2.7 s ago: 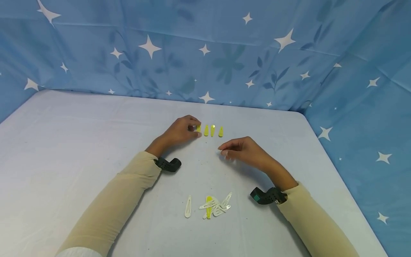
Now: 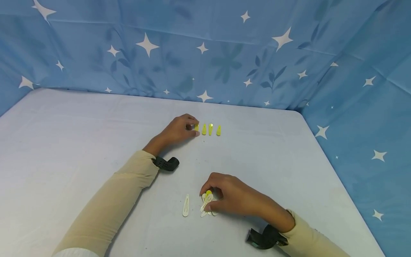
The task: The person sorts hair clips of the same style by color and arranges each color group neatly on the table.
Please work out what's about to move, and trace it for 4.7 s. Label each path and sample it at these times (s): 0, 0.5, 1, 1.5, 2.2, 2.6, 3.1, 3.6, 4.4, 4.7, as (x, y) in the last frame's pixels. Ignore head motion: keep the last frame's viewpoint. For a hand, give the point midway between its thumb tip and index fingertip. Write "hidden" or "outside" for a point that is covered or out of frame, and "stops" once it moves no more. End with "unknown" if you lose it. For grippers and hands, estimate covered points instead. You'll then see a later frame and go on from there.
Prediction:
yellow hair clip: (209, 196) (210, 195) (213, 189) (214, 182) (216, 172) (223, 159) (223, 150) (225, 139) (228, 132) (227, 130)
right hand: (206, 204) (208, 193) (208, 184) (214, 177) (217, 167) (225, 153) (225, 144) (227, 134) (230, 126) (229, 125)

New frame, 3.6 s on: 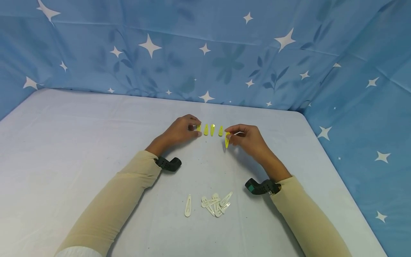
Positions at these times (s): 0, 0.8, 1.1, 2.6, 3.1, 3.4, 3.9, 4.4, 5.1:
yellow hair clip: (227, 140) (230, 132) stops
left hand: (204, 128) (204, 128) (204, 128) (203, 128) (205, 127) (205, 127) (206, 128) (214, 142) (203, 178)
right hand: (229, 135) (232, 127) (231, 125) (232, 125) (236, 126) (236, 130) (231, 144) (225, 159) (219, 183)

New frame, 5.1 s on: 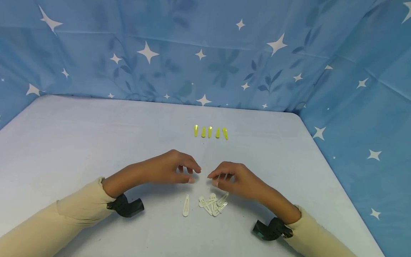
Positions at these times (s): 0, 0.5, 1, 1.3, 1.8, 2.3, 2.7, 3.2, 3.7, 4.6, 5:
white hair clip: (186, 206) (186, 206) (186, 206) (186, 205) (191, 204) (191, 178) (193, 177) (194, 168) (193, 164) (196, 149) (195, 147)
white hair clip: hidden hidden hidden (208, 200) (208, 199) (211, 198) (210, 191) (211, 178) (213, 171) (212, 156) (209, 152)
left hand: (200, 178) (198, 194) (196, 208) (195, 209) (194, 203) (198, 180) (199, 179) (201, 169) (200, 163) (201, 146) (200, 145)
right hand: (215, 182) (208, 194) (206, 202) (208, 202) (207, 202) (211, 198) (212, 191) (215, 178) (215, 170) (214, 153) (212, 148)

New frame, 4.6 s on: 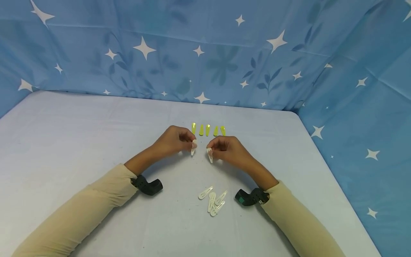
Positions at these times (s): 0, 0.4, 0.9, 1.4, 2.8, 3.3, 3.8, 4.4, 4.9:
white hair clip: (210, 155) (207, 151) (203, 146) stops
right hand: (212, 152) (210, 147) (206, 142) (205, 141) (204, 139) (208, 132) (204, 146) (204, 172) (204, 189)

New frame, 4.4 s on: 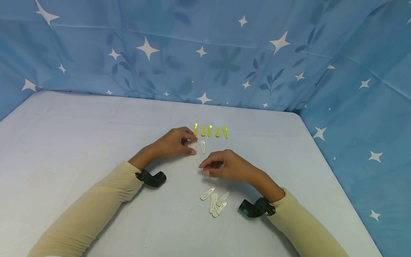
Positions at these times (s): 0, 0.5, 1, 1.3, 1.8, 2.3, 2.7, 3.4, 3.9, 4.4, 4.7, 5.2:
white hair clip: (207, 194) (207, 194) (206, 193) (206, 194) (206, 184) (207, 178) (208, 173) (215, 154) (213, 148) (212, 145) (211, 145) (210, 147)
right hand: (206, 172) (206, 189) (205, 195) (206, 195) (205, 183) (206, 176) (211, 170) (217, 151) (215, 143) stops

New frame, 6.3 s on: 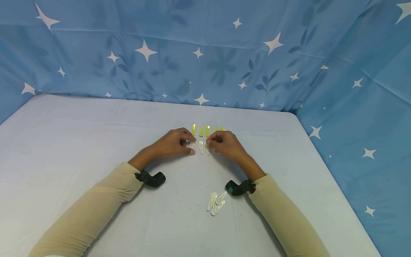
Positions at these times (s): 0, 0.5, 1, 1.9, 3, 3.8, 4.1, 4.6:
right hand: (211, 143) (211, 142) (212, 145) (215, 172) (216, 196) (216, 199) (219, 198) (221, 190)

